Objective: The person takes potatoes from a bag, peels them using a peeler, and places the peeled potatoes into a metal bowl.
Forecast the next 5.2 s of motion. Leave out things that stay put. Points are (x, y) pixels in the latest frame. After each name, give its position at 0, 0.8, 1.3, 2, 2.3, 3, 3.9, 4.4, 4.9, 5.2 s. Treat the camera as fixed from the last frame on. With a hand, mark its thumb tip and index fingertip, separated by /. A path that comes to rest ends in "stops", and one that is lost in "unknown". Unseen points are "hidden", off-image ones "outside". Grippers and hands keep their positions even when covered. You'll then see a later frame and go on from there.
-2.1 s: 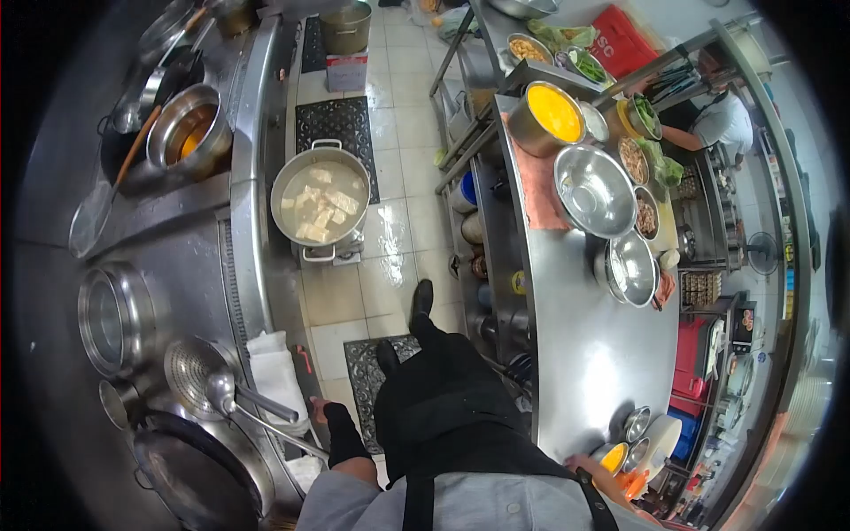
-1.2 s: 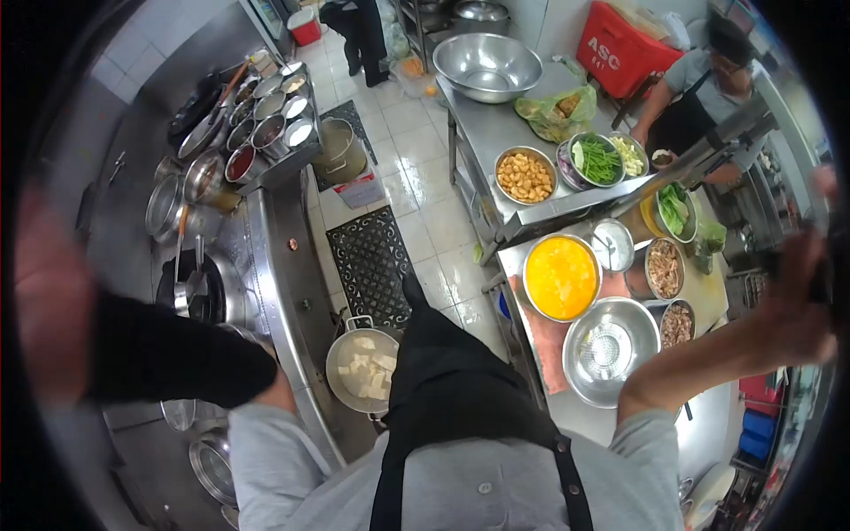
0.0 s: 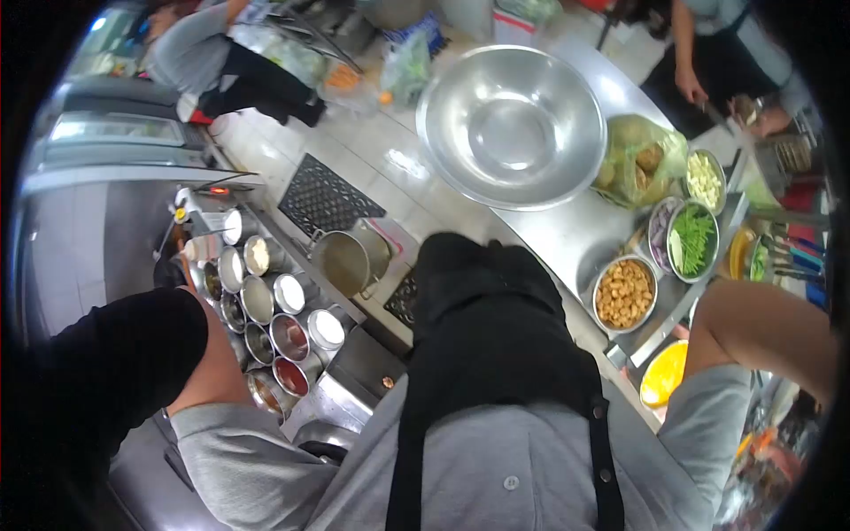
metal peeler with black handle: hidden (649, 216) (642, 164) (633, 223) (629, 224) (617, 223) (581, 237) (626, 213) (584, 240) (559, 249)
large steel mixing bowl: (511, 127) (516, 125) (524, 112) (558, 98) (567, 98) (565, 110) stops
green plastic bag of potatoes: (640, 162) (640, 162) (640, 162) (640, 162) (640, 162) (616, 207) (591, 207) (593, 213) (593, 220) (588, 208)

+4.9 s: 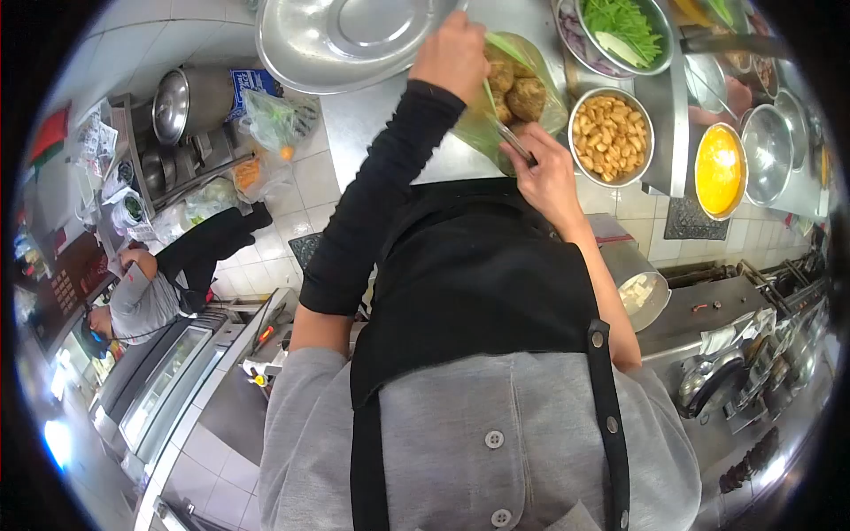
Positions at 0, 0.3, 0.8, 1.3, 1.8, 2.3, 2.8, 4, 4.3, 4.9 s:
metal peeler with black handle: (514, 142) (503, 170) (528, 170) (517, 119) (521, 115) (512, 111) (520, 119) (490, 133) (472, 147) (461, 134)
green plastic bag of potatoes: (511, 96) (495, 90) (496, 93) (496, 79) stops
large oval potato: (466, 97) (466, 97) (465, 94) (458, 90) (442, 93) (440, 96) (449, 126) (460, 144) (461, 144) (438, 166)
left hand: (471, 46)/(471, 33) (448, 14)/(438, 9) (484, 111)/(462, 66) (477, 113)/(439, 74) (462, 105)/(407, 80) (465, 105)/(413, 85) (407, 114)/(449, 99) (427, 115)/(463, 110) (433, 114)/(467, 112) (411, 137)/(446, 135)
right hand: (510, 154)/(513, 148) (531, 178)/(528, 168) (543, 179)/(528, 154) (518, 140)/(516, 129) (518, 141)/(515, 131) (519, 140)/(516, 134) (535, 138)/(533, 119) (512, 146)/(530, 153) (491, 156)/(518, 164) (480, 141)/(506, 149)

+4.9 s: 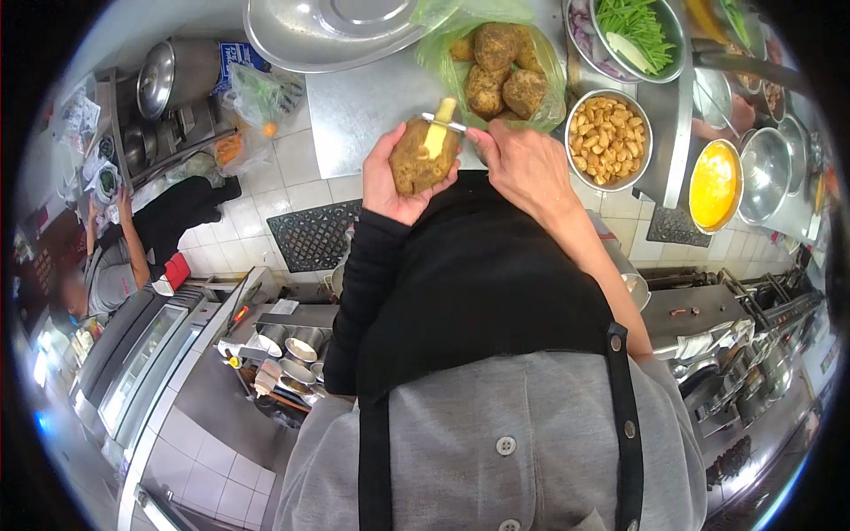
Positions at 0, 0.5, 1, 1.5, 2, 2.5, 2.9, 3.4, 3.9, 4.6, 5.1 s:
metal peeler with black handle: (452, 125) (467, 139) (493, 120) (470, 120) (451, 138) (479, 115) (465, 130) (435, 156) (467, 131) (463, 137) (479, 130)
large oval potato: (424, 155) (444, 134) (414, 162) (414, 161) (422, 166) (438, 141) (438, 156) (437, 150) (426, 157) (431, 155) (421, 159)
left hand: (398, 124)/(435, 124) (417, 99)/(456, 102) (393, 116)/(430, 127) (393, 125)/(435, 132) (406, 134)/(446, 142) (411, 105)/(454, 115) (418, 118)/(463, 129) (414, 116)/(453, 119) (398, 109)/(450, 120) (399, 115)/(451, 121) (395, 124)/(441, 129)
right hand: (472, 134)/(498, 144) (488, 155)/(514, 166) (508, 128)/(529, 147) (484, 129)/(506, 149) (477, 145)/(494, 162) (493, 133)/(511, 156) (487, 145)/(509, 164) (457, 167)/(480, 176) (489, 149)/(506, 164) (482, 158)/(501, 172) (497, 147)/(516, 165)

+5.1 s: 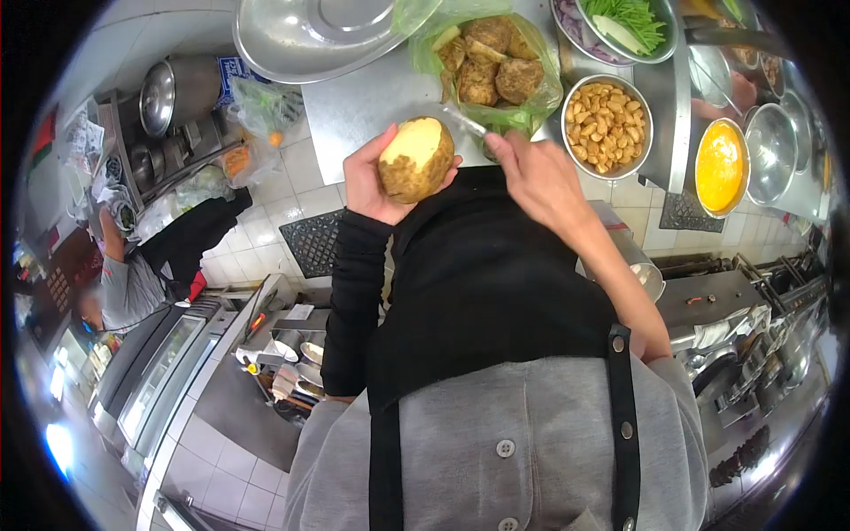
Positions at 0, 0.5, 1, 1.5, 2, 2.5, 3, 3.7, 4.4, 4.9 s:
metal peeler with black handle: (471, 126) (483, 126) (439, 145) (441, 141) (432, 146) (486, 120) (426, 160) (482, 125) (426, 176) (483, 119)
large oval potato: (416, 159) (418, 169) (425, 157) (425, 152) (417, 163) (403, 175) (426, 152) (411, 172) (427, 153) (416, 164)
left hand: (387, 126)/(434, 128) (397, 130)/(441, 134) (408, 121)/(444, 127) (399, 118)/(433, 123) (397, 137)/(418, 134) (383, 140)/(423, 145) (406, 119)/(440, 126) (388, 134)/(420, 145) (404, 120)/(439, 127) (403, 129)/(436, 146)
right hand: (490, 142)/(512, 158) (500, 132)/(519, 152) (462, 161)/(486, 169) (464, 155)/(490, 164) (454, 154)/(484, 169) (504, 134)/(522, 147) (448, 169)/(474, 170) (497, 136)/(524, 154) (448, 186)/(475, 187) (496, 133)/(517, 145)

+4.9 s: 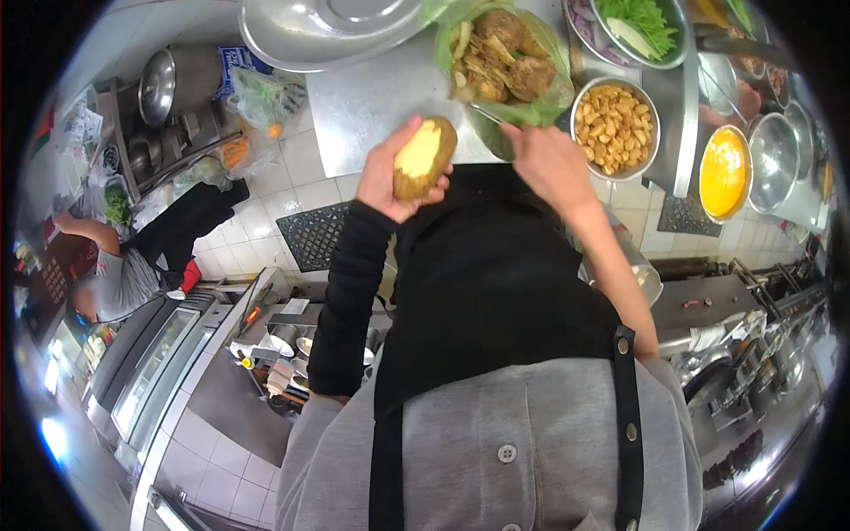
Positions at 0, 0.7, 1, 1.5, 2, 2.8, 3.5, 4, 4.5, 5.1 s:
metal peeler with black handle: (493, 115) (426, 163) (496, 118) (467, 121) (443, 148) (454, 138) (474, 123) (463, 128) (451, 139) (455, 146)
large oval potato: (424, 158) (434, 148) (430, 158) (431, 153) (435, 155) (431, 155) (435, 155) (436, 162) (433, 163) (449, 164)
left hand: (413, 122)/(444, 140) (410, 112)/(450, 120) (411, 122)/(452, 135) (405, 118)/(455, 127) (400, 114)/(455, 117) (403, 118)/(452, 125) (416, 119)/(456, 127) (438, 156)/(456, 143) (448, 181)/(454, 149) (473, 187)/(455, 148)
right hand: (506, 130)/(526, 143) (449, 174)/(476, 173) (507, 126)/(529, 143) (491, 135)/(508, 145) (467, 163)/(491, 171) (477, 156)/(495, 160) (496, 143)/(508, 146) (488, 144)/(507, 161) (482, 156)/(502, 166) (484, 160)/(505, 176)

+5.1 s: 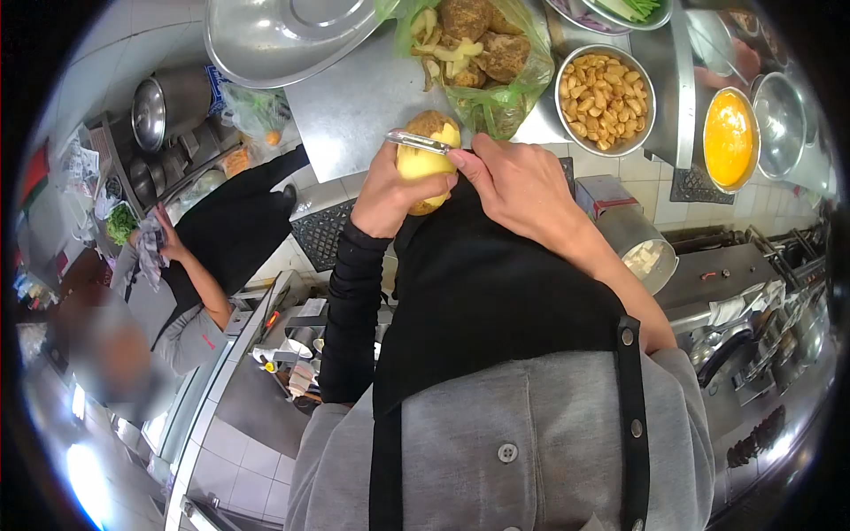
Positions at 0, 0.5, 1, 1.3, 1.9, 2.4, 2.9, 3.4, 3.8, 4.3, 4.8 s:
metal peeler with black handle: (426, 143) (449, 134) (431, 154) (466, 136) (455, 123) (420, 143) (453, 106) (431, 161) (444, 140) (441, 143) (440, 101)
large oval potato: (426, 161) (408, 180) (431, 162) (403, 168) (404, 151) (415, 154) (433, 150) (430, 153) (407, 177) (413, 172) (422, 164)
left hand: (452, 182)/(433, 143) (426, 212)/(419, 154) (450, 191)/(450, 173) (426, 197)/(412, 156) (415, 179)/(394, 130) (421, 182)/(408, 127) (454, 183)/(422, 108) (447, 183)/(419, 137) (418, 205)/(396, 150) (426, 205)/(402, 151) (434, 183)/(404, 127)
right hand: (457, 155)/(485, 167) (472, 146)/(500, 164) (457, 169)/(485, 167) (493, 141)/(510, 157) (478, 137)/(494, 160) (448, 155)/(473, 167) (460, 129)/(446, 149) (454, 173)/(486, 170) (468, 162)/(491, 179) (461, 155)/(492, 166) (429, 139)/(428, 148)

